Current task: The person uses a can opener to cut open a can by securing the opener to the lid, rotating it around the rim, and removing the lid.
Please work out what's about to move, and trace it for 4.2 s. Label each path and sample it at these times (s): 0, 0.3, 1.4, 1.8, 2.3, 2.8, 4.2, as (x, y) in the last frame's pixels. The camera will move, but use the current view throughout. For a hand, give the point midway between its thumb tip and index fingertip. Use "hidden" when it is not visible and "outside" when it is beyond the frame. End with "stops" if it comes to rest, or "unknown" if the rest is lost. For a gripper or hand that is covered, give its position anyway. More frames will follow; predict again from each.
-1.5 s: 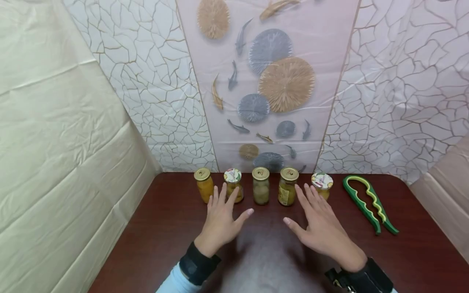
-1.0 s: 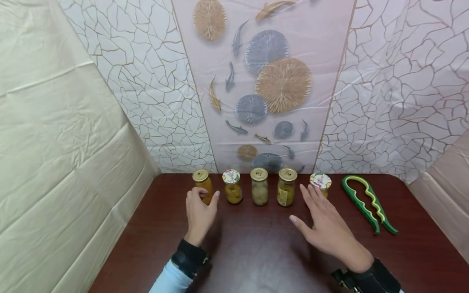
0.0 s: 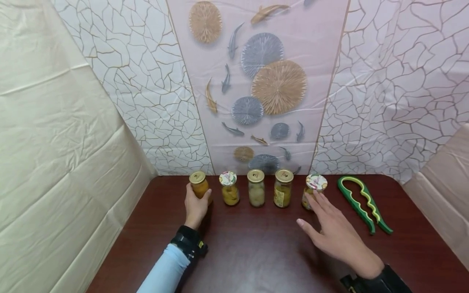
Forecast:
glass jar of orange fruit: (201, 189) (202, 193) (220, 220) (222, 219) (225, 220) (238, 218) (253, 214)
gold metal jar lid: (197, 177) (199, 181) (216, 204) (219, 204) (223, 205) (236, 203) (258, 196)
green and yellow jar opener: (363, 201) (363, 201) (361, 200) (361, 201) (364, 193) (331, 173) (256, 196)
left hand: (207, 184) (209, 189) (227, 210) (230, 210) (233, 210) (248, 209) (263, 203)
right hand: (305, 206) (314, 206) (362, 211) (365, 213) (368, 203) (342, 193) (275, 213)

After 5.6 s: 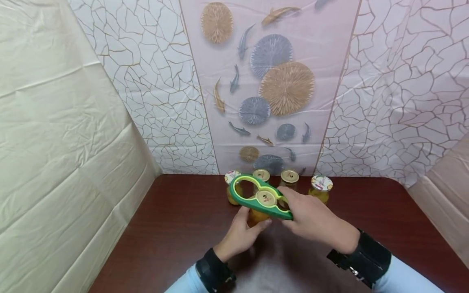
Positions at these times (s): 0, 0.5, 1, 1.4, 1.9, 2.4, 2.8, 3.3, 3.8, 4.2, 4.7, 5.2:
glass jar of orange fruit: (259, 216) (266, 229) (267, 230) (264, 228) (251, 219) (238, 216) (215, 203) (204, 195) (204, 190) stops
gold metal jar lid: (266, 199) (269, 206) (269, 206) (270, 205) (290, 189) (293, 189) (294, 189) (295, 189) (294, 191) (293, 193) (292, 195) (293, 197)
green and yellow jar opener: (265, 199) (268, 206) (267, 206) (268, 205) (288, 188) (291, 188) (292, 188) (294, 188) (292, 190) (291, 193) (291, 195) (292, 197)
left hand: (271, 206) (275, 215) (274, 214) (272, 214) (260, 212) (246, 209) (223, 196) (212, 189) (212, 185) (209, 183) (209, 183) (207, 190)
right hand: (282, 204) (288, 209) (286, 210) (286, 206) (304, 194) (307, 195) (308, 194) (310, 195) (308, 197) (307, 199) stops

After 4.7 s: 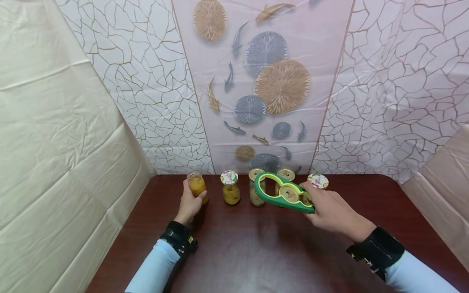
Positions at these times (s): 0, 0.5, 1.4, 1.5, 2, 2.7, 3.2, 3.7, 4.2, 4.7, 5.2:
gold metal jar lid: (289, 195) (289, 197) (279, 205) (276, 208) (272, 215) (257, 220) (222, 218) (214, 219) (203, 227) (200, 221) (198, 216)
green and yellow jar opener: (287, 195) (288, 196) (277, 205) (274, 208) (271, 214) (284, 204) (320, 185) (320, 187) (320, 193) (316, 193) (313, 193)
left hand: (205, 184) (203, 190) (259, 210) (266, 208) (277, 210) (263, 211) (232, 218) (224, 216) (214, 225) (210, 220) (207, 215)
right hand: (303, 199) (305, 201) (295, 208) (292, 210) (288, 214) (298, 206) (331, 192) (331, 193) (333, 200) (330, 199) (326, 198)

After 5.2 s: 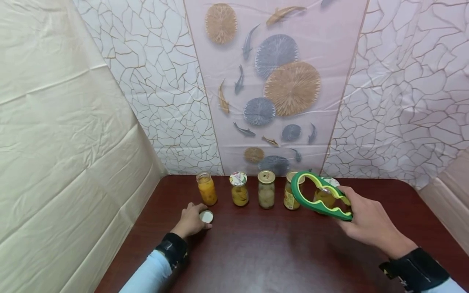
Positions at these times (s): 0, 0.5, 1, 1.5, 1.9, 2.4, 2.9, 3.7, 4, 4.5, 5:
green and yellow jar opener: (323, 196) (323, 194) (318, 196) (314, 194) (311, 190) (306, 193) (307, 197) (287, 202) (282, 204) stops
short glass jar of yellow fruit: (240, 195) (240, 195) (240, 195) (240, 195) (240, 195) (240, 195) (239, 192) (263, 215) (271, 222) stops
white patterned jar lid: (238, 178) (238, 178) (238, 178) (238, 178) (238, 178) (238, 178) (238, 178) (268, 198) (279, 206) stops
left hand: (215, 216) (215, 215) (231, 216) (248, 219) (244, 208) (239, 194) (245, 188) (272, 211) (282, 217) stops
right hand: (337, 202) (334, 199) (338, 203) (331, 206) (321, 205) (323, 201) (324, 207) (309, 212) (305, 214) stops

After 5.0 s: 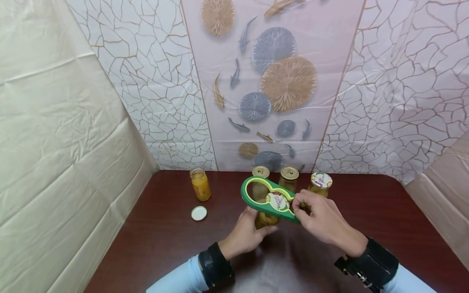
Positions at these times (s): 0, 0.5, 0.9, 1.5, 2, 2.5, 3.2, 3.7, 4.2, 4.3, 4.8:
green and yellow jar opener: (276, 200) (275, 200) (272, 199) (274, 200) (276, 202) (276, 208) (280, 202) (292, 195) (295, 198) stops
short glass jar of yellow fruit: (268, 219) (266, 218) (263, 217) (266, 217) (267, 219) (273, 229) (268, 225) (248, 217) (239, 208) (237, 207) (232, 195)
white patterned jar lid: (277, 201) (276, 200) (273, 199) (276, 200) (278, 201) (278, 208) (283, 202) (294, 195) (297, 198) stops
left hand: (278, 210) (276, 209) (274, 207) (276, 208) (279, 212) (281, 220) (276, 219) (254, 213) (247, 206) (246, 205) (241, 193)
right hand: (300, 210) (298, 211) (289, 206) (294, 205) (297, 206) (297, 208) (299, 204) (309, 199) (312, 202) stops

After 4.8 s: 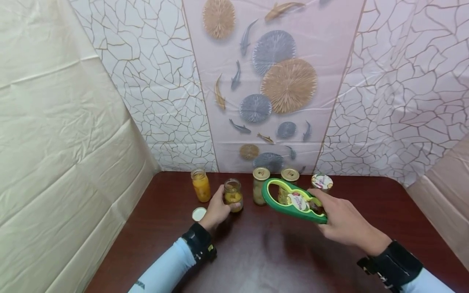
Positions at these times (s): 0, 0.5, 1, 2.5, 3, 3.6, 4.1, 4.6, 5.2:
green and yellow jar opener: (297, 201) (291, 206) (289, 208) (282, 211) (283, 212) (287, 198) (306, 176) (317, 169) (345, 163)
short glass jar of yellow fruit: (233, 196) (235, 187) stops
white patterned jar lid: (298, 201) (291, 206) (291, 208) (285, 212) (286, 213) (290, 199) (269, 202) (254, 204) (236, 208)
left hand: (241, 194) (242, 184) (242, 184) (287, 210) (292, 208) (293, 188) (277, 196) (261, 199) (243, 206)
right hand: (314, 206) (308, 209) (306, 212) (304, 212) (304, 213) (303, 198) (318, 181) (333, 175) (357, 171)

